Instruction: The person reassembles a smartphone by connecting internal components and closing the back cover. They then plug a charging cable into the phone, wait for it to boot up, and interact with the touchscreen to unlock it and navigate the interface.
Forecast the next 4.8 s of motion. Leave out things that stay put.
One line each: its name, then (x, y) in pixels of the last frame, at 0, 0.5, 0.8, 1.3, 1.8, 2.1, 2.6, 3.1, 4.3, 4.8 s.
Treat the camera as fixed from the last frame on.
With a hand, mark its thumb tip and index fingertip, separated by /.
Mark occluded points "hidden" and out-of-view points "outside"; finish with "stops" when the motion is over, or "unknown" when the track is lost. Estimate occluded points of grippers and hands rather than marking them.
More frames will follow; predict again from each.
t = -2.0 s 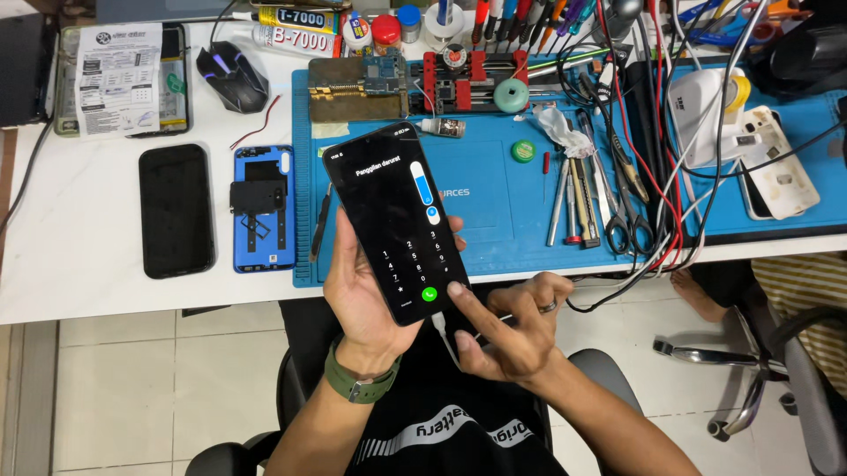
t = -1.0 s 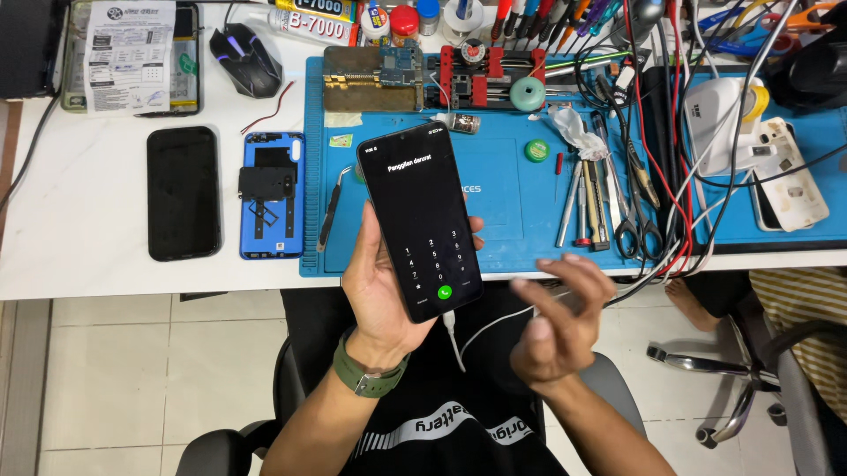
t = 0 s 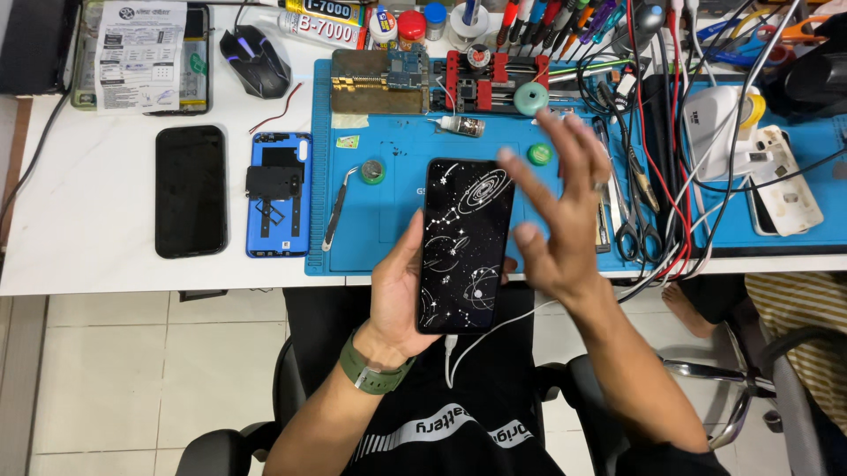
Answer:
black smartphone with open back: (464, 246) (434, 235) (435, 230) (432, 230) (409, 231) (408, 232) (449, 251) (454, 249) (445, 248) (429, 247)
left hand: (417, 222)/(483, 223) (388, 215)/(465, 209) (386, 211)/(467, 209) (379, 211)/(462, 209) (356, 239)/(438, 211) (356, 240)/(442, 219) (400, 234)/(462, 225) (409, 230)/(464, 221) (395, 230)/(454, 220) (383, 231)/(451, 224)
right hand: (525, 235)/(503, 164) (543, 197)/(530, 186) (501, 349)/(485, 311) (533, 332)/(526, 295) (431, 421)/(410, 375) (447, 378)/(437, 334) (478, 314)/(456, 290) (502, 280)/(501, 222) (450, 326)/(433, 293) (438, 332)/(418, 294)

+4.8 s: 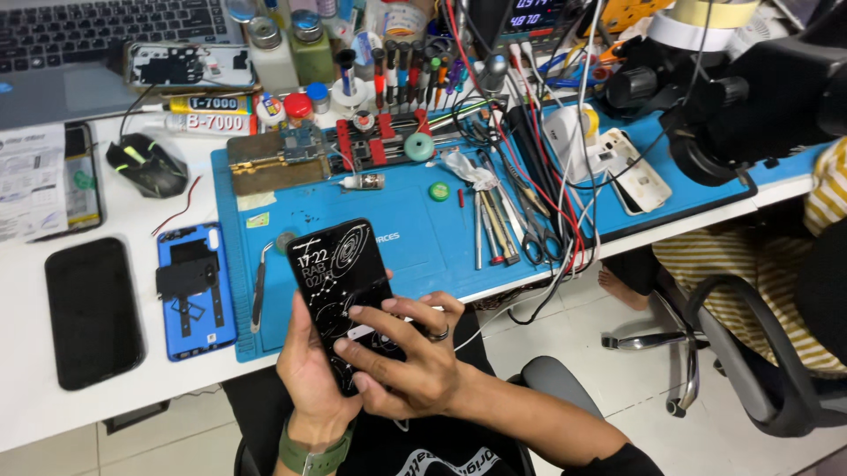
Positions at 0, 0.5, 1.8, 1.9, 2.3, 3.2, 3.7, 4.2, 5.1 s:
black smartphone with open back: (348, 304) (348, 305) (338, 303) (338, 300) (333, 302) (301, 287) (304, 289) (190, 276) (374, 340)
white charging cable: (474, 336) (474, 336) (474, 336) (474, 336) (474, 336) (474, 336) (477, 361) (469, 327) (548, 396)
left hand: (298, 302)/(365, 277) (294, 303)/(370, 275) (288, 302)/(358, 267) (288, 300)/(357, 265) (284, 300)/(355, 265) (241, 287)/(310, 239) (235, 297)/(320, 252) (97, 309)/(183, 234) (322, 342)/(390, 310)
right hand: (365, 385)/(340, 354) (383, 407)/(359, 378) (389, 362)/(369, 331) (394, 358)/(374, 326) (398, 352)/(381, 324) (433, 340)/(430, 348) (374, 372)/(375, 400) (402, 373)/(421, 383) (400, 331)/(416, 307)

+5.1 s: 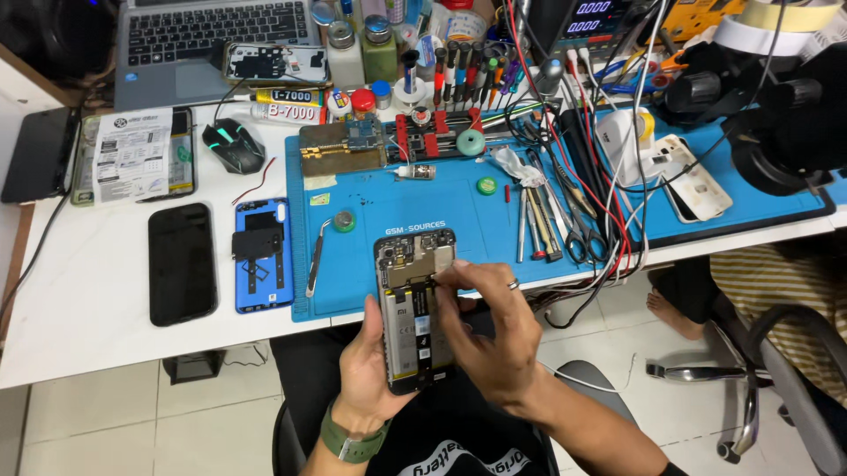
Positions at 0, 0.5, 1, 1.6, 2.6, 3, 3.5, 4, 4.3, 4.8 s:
black smartphone with open back: (418, 311) (411, 307) (414, 309) (417, 306) (390, 262) stops
left hand: (372, 306)/(435, 285) (372, 312)/(428, 291) (374, 312)/(429, 279) (381, 308)/(433, 279) (342, 267)/(370, 230) (346, 246)/(422, 236) (349, 248)/(423, 236) (341, 248)/(416, 234) (341, 249)/(422, 240) (346, 243)/(431, 242)
right hand: (445, 300)/(463, 273) (437, 295)/(456, 269) (438, 287)/(457, 234) (440, 282)/(452, 240) (441, 312)/(435, 295) (436, 319)/(424, 303) (420, 294)/(442, 289) (432, 329)/(444, 291) (424, 334)/(414, 300) (405, 370)/(390, 336)

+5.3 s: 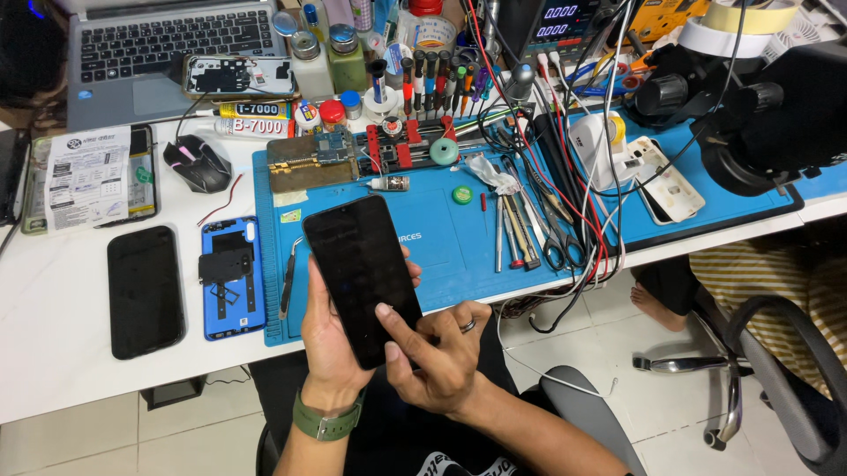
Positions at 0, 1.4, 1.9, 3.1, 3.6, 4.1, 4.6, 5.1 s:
black smartphone with open back: (364, 280) (361, 283) (357, 282) (369, 310) (369, 312) (341, 280) stops
left hand: (312, 269)/(400, 259) (306, 268)/(380, 245) (305, 266)/(378, 245) (323, 294)/(389, 282) (327, 293)/(385, 284) (296, 266)/(360, 255) (295, 268)/(352, 253) (295, 275)/(354, 251)
right hand: (396, 354)/(383, 321) (462, 310)/(450, 309) (446, 314)/(444, 286) (425, 411)/(410, 364) (435, 251)/(428, 235) (385, 398)/(379, 357) (434, 313)/(432, 285) (393, 343)/(391, 294)

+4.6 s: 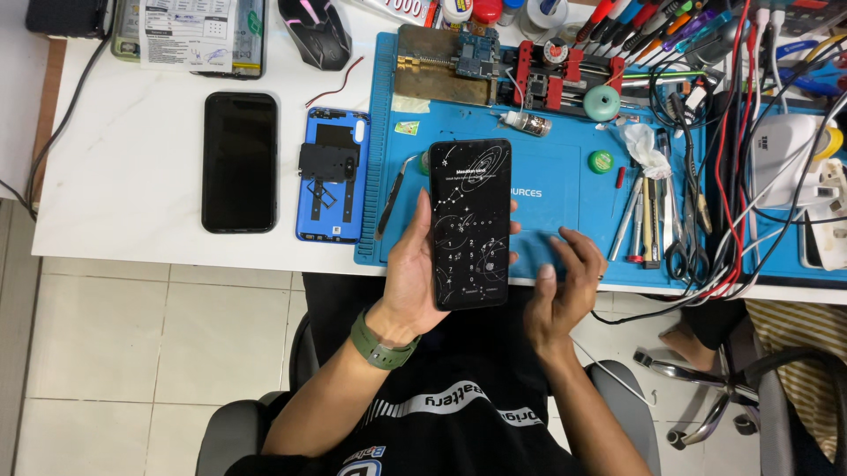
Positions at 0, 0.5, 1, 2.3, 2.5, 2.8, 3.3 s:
black smartphone with open back: (470, 225) (471, 224) (466, 223) (463, 217) (458, 217) (456, 217) (475, 303)
left hand: (427, 196)/(495, 199) (426, 204)/(497, 197) (414, 202)/(485, 187) (408, 205)/(481, 189) (400, 202)/(481, 191) (402, 201)/(478, 184) (440, 328)/(527, 231)
right hand: (549, 286)/(552, 254) (510, 309)/(520, 256) (467, 309)/(471, 253) (456, 319)/(455, 276) (469, 311)/(465, 271) (502, 294)/(502, 254) (544, 354)/(418, 315)

